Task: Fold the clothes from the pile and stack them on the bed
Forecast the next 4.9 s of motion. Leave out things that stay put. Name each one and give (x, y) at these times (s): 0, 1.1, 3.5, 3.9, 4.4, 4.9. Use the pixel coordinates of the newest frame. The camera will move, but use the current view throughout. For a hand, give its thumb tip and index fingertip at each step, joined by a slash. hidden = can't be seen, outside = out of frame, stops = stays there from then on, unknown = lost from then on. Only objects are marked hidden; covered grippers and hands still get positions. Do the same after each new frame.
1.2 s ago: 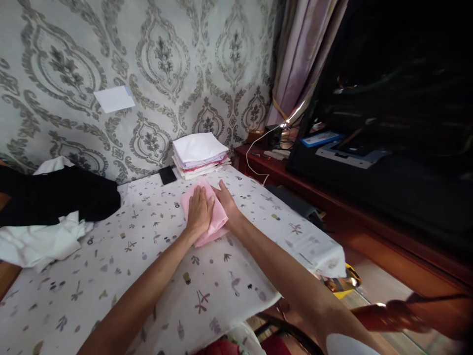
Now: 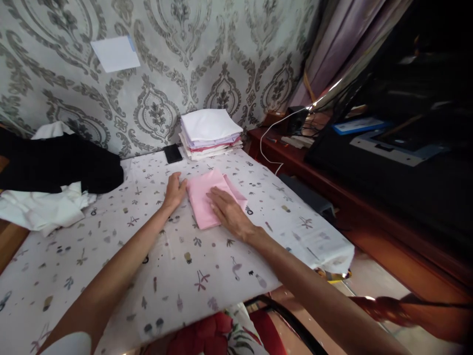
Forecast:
pink folded garment: (212, 198) (184, 230) (199, 118) stops
black T-shirt: (70, 164) (70, 164) (70, 164) (66, 166) (44, 157) (81, 219)
left hand: (186, 181)/(184, 175) (166, 215)/(166, 213) unknown
right hand: (212, 203)/(205, 193) (195, 205)/(199, 201) (124, 198)/(117, 195) (106, 181)/(104, 170) (58, 128)/(62, 133) (36, 129)/(77, 135)

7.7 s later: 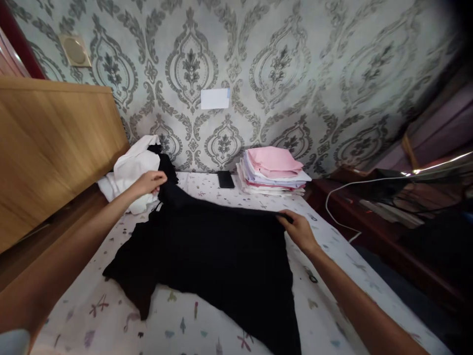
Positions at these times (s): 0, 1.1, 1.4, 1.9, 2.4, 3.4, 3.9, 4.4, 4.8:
black T-shirt: (216, 256) (224, 248) (217, 246) (210, 245) (210, 244) (208, 246) (208, 246) (213, 250) (212, 256)
left hand: (168, 181)/(165, 184) (185, 222)/(191, 210) (165, 232)/(170, 221) (133, 239)/(125, 237) (129, 253)/(138, 235) (123, 305)/(139, 297) (132, 296)/(126, 306) (174, 240)/(174, 244) (194, 205)/(194, 196)
right hand: (276, 215)/(272, 216) (265, 212)/(266, 205) (256, 235)/(255, 224) (279, 281)/(275, 260) (279, 342)/(264, 327) (281, 340)/(270, 333) (281, 345)/(271, 334) (256, 293)/(248, 282) (239, 220)/(240, 209)

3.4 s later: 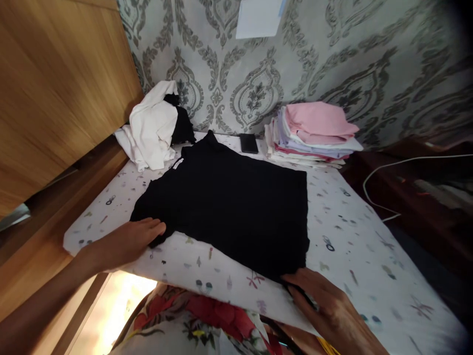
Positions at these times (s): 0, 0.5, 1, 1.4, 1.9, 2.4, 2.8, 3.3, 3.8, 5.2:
black T-shirt: (229, 204) (230, 204) (234, 208) (228, 215) (229, 210) (226, 209) (234, 216) (233, 213) (228, 215) (230, 216)
left hand: (150, 240)/(163, 237) (159, 235)/(153, 241) (195, 194)/(193, 199) (214, 165)/(214, 157) (210, 145)/(216, 139) (215, 130)/(217, 130) (200, 167)/(202, 169) (194, 171)/(200, 171) (191, 142)/(189, 146) (202, 175)/(214, 168)
right hand: (293, 287)/(281, 280) (292, 291)/(282, 281) (274, 249)/(265, 239) (261, 185)/(264, 175) (300, 173)/(300, 167) (306, 171)/(304, 169) (309, 197)/(300, 193) (307, 198)/(300, 195) (285, 182)/(283, 181) (281, 190)/(278, 186)

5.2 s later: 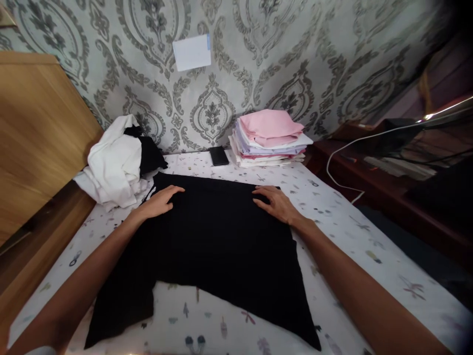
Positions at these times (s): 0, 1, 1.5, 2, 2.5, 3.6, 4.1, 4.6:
black T-shirt: (213, 240) (207, 241) (208, 238) (207, 238) (206, 241) (209, 237) (209, 233) (211, 226)
left hand: (174, 203)/(186, 192) (174, 194)/(178, 193) (152, 200)/(161, 194) (154, 211)/(158, 204) (188, 186)/(188, 177) (141, 226)/(151, 214) (90, 303)/(127, 278) (127, 225)/(126, 226)
right hand: (254, 199)/(251, 194) (186, 200)/(180, 198) (190, 196)/(187, 198) (193, 209)/(184, 207) (218, 200)/(216, 188) (299, 335)/(286, 290) unknown

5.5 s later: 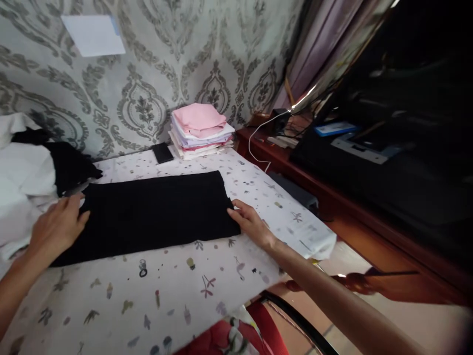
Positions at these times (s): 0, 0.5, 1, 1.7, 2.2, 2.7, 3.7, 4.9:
black T-shirt: (155, 212) (156, 209) (157, 208) (160, 207) (166, 210) (163, 210) (169, 210) (161, 215)
left hand: (106, 207)/(108, 194) (225, 218)/(222, 222) (222, 201)/(209, 205) (219, 207)/(219, 206) (114, 193)/(118, 188) (97, 184)/(100, 181) (118, 217)/(110, 203) (38, 268)/(50, 254)
right hand: (225, 209)/(235, 215) (236, 202)/(230, 212) (234, 224)/(246, 229) (218, 212)/(219, 219) (209, 216)/(209, 216) (208, 215)/(209, 216) (207, 219)/(211, 216) unknown

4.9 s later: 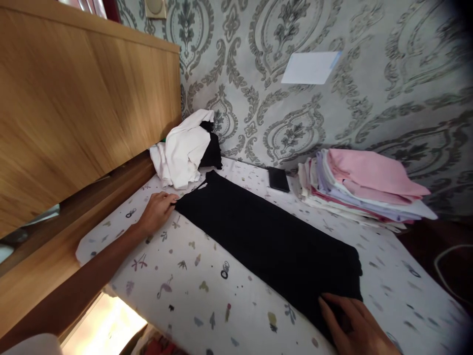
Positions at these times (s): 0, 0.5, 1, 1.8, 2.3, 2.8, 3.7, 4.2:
black T-shirt: (262, 240) (264, 235) (263, 238) (258, 232) (262, 235) (264, 240) (262, 237) (254, 233)
left hand: (174, 204)/(181, 201) (173, 210)/(183, 210) (177, 201)/(177, 197) (189, 202)/(185, 196) (191, 200)/(189, 192) (188, 200)/(186, 194) (222, 210)/(224, 199) (344, 237)/(348, 240)

